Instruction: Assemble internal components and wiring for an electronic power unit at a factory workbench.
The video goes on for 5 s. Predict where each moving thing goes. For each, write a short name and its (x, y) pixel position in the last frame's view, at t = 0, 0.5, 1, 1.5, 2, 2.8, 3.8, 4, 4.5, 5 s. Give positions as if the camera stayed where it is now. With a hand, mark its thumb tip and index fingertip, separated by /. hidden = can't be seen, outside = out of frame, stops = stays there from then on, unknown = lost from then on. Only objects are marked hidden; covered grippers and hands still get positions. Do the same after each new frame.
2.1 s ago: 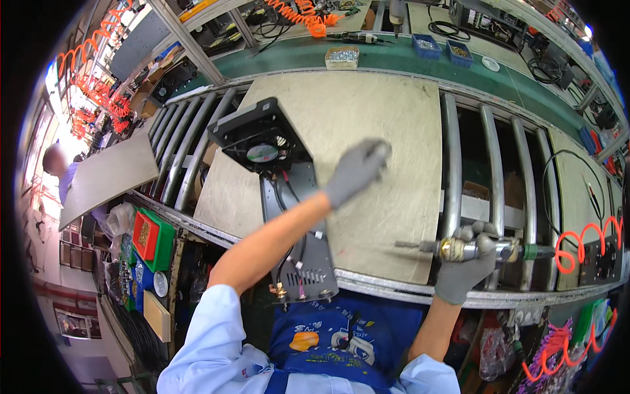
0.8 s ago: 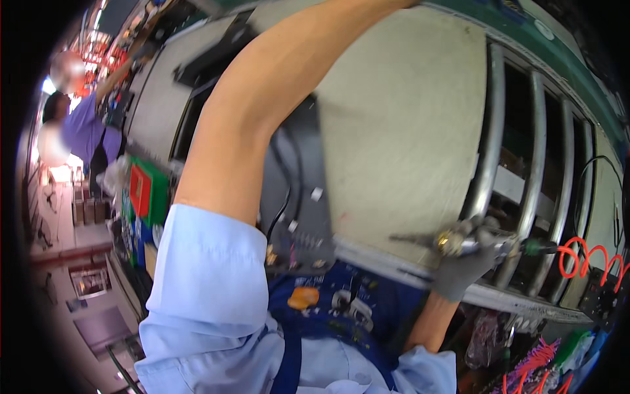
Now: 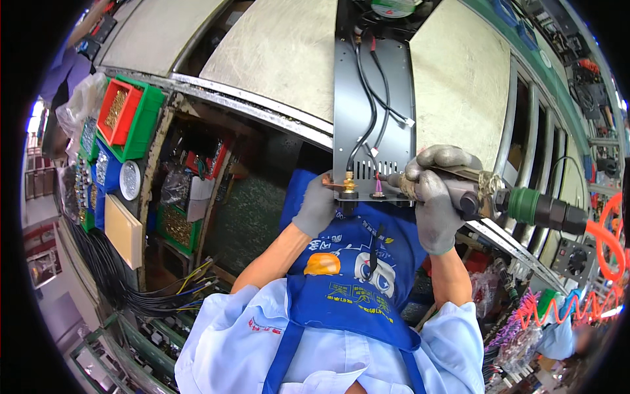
pneumatic driver with green collar: (482, 195) (457, 199) (457, 207) (458, 203) (461, 199) (460, 186) (458, 188) (468, 192) (463, 186) (467, 193)
left hand: (338, 175)/(346, 171) (350, 172)/(373, 178) (363, 183)/(374, 181) (378, 204)/(377, 186) (376, 193)/(388, 180) (376, 177)/(389, 178) (365, 177)/(379, 177) (332, 173)/(338, 171) (216, 162)/(196, 159) (237, 194)/(241, 194)
right hand: (424, 180)/(440, 156) (406, 178)/(421, 156) (403, 183)/(420, 168) (403, 176)/(419, 167) (408, 175)/(425, 157) (415, 170)/(430, 145) (407, 172)/(426, 149) (415, 176)/(431, 152) (410, 171)/(424, 148) (409, 176)/(423, 152)

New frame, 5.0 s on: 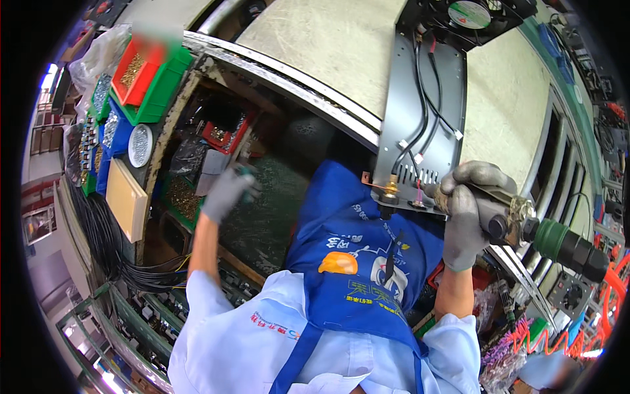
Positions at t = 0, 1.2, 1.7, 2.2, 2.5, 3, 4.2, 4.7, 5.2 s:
pneumatic driver with green collar: (512, 222) (516, 207) (508, 224) (502, 231) (509, 221) (507, 222) (505, 218) (555, 248) (540, 290)
green-handled pliers: (246, 184) (393, 222) (393, 225) (392, 225) (392, 224) (395, 224) (399, 221) (295, 166) (211, 134)
left hand: (256, 175)/(259, 175) (398, 231)/(406, 227) (399, 233)/(406, 231) (397, 234)/(406, 230) (398, 234)/(405, 230) (399, 234)/(407, 230) (413, 229)/(411, 232) (301, 168)/(305, 171) (216, 132)/(206, 139)
right hand: (459, 193)/(480, 173) (462, 184)/(485, 164) (465, 196)/(488, 176) (460, 198)/(483, 184) (460, 189)/(485, 172) (462, 193)/(488, 179) (457, 184)/(479, 169) (574, 251)/(579, 232) (551, 282)/(555, 278)

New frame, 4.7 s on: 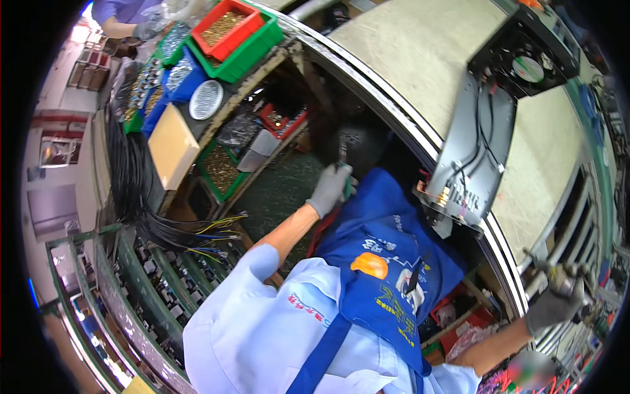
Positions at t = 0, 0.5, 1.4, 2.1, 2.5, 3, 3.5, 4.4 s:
dark metal chassis with fan and cables: (480, 143) (480, 143) (480, 143) (480, 143) (480, 143) (485, 129) stops
pneumatic driver with green collar: (563, 284) (538, 334) (521, 356) (498, 358) hidden hidden hidden hidden
green-handled pliers: (344, 165) (261, 118) (269, 119) hidden hidden hidden hidden hidden
left hand: (350, 169)/(351, 173) (267, 117)/(255, 121) (274, 118)/(260, 117) (458, 99)/(488, 107) (454, 80)/(479, 84) (449, 79)/(466, 77) (495, 75)/(494, 72) (462, 82)/(472, 81)
right hand: (580, 287)/(586, 271) (549, 327)/(554, 324) (510, 348)/(513, 347) (500, 350)/(500, 352) (520, 307)/(527, 305) (456, 222)/(472, 210) (427, 221)/(438, 206) (457, 220)/(461, 218)

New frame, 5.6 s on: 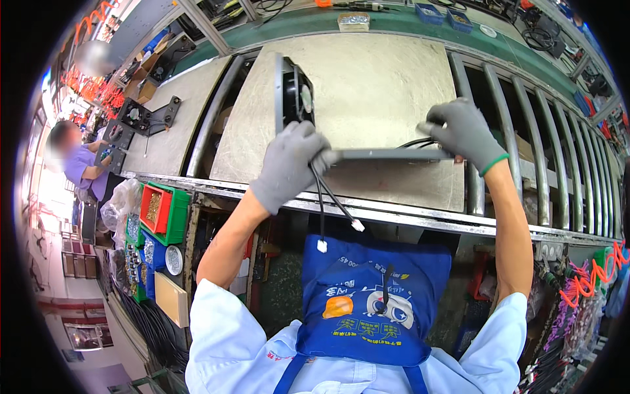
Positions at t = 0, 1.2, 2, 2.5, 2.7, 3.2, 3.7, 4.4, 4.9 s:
dark metal chassis with fan and cables: (359, 156) (357, 152) (359, 126) (345, 148) stops
yellow insulation sheet: (170, 298) (170, 298) (170, 298) (175, 299) (175, 298) (176, 298) (135, 273) (364, 107) (360, 108)
left hand: (338, 153)/(325, 149) (254, 140)/(274, 151) (173, 264)/(169, 274) (171, 278)/(166, 290) (172, 276)/(160, 290) (170, 278)/(157, 294) (132, 267)/(132, 259) (355, 92)/(362, 84) (369, 87)/(373, 82)
right hand: (426, 131)/(438, 125) (388, 125)/(386, 96) (291, 147)/(273, 119) (330, 182)/(312, 157) (355, 191)/(343, 170) (380, 201)/(371, 186) (385, 205)/(382, 191) (447, 221)/(450, 207) (557, 258)/(563, 253)

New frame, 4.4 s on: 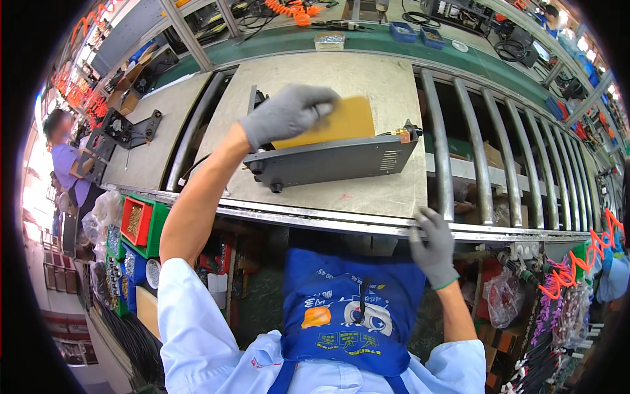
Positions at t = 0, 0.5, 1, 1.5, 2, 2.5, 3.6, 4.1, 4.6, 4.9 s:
silver pneumatic screwdriver: hidden hidden hidden (485, 254) (391, 237) (388, 238) (381, 246) (379, 246) (351, 255) (331, 259)
small brass screw: hidden hidden hidden hidden hidden hidden hidden hidden (317, 211) (292, 219)
left hand: (327, 109)/(334, 102) (340, 104)/(344, 100) (346, 156)/(347, 148) (331, 151)/(333, 143) (147, 181)/(145, 173) (141, 217)/(142, 214) (342, 193)/(347, 185) (335, 191)/(337, 187) (307, 206)/(319, 205) (285, 218)/(297, 213)
right hand: (418, 229)/(420, 216) (535, 258)/(540, 252) (511, 257)/(513, 242) (490, 280)/(487, 259) (390, 264)/(392, 251) (389, 267)/(393, 256) (376, 275)/(381, 264) (373, 277)/(379, 263) (351, 286)/(355, 270) (340, 290)/(338, 276)

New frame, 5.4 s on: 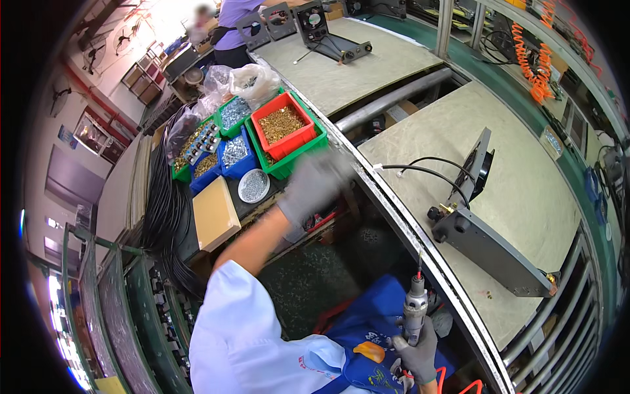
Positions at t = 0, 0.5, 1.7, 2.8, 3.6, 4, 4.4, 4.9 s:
dark metal chassis with fan and cables: (487, 251) (487, 251) (487, 251) (511, 269) (503, 268) (500, 267) (500, 263) (504, 273)
silver pneumatic screwdriver: (415, 310) (423, 317) (452, 334) (466, 342) (480, 333) (483, 326) (487, 326) (490, 330)
small brass screw: (420, 252) (431, 265) (482, 289) (500, 297) (520, 281) (521, 273) (525, 270) (527, 277)
left hand: (343, 164)/(346, 157) (251, 81)/(250, 80) (443, 269)/(450, 262) (520, 256)/(524, 253) (513, 274)/(512, 268) (512, 272)/(512, 269) (512, 272)/(510, 270) (516, 279)/(515, 279)
right hand: (396, 339)/(407, 321) (402, 340)/(414, 329) (427, 350)/(439, 342) (443, 360)/(454, 350) (457, 354)/(463, 345) (459, 348)/(466, 338) (462, 348)/(469, 337) (464, 350)/(472, 340)

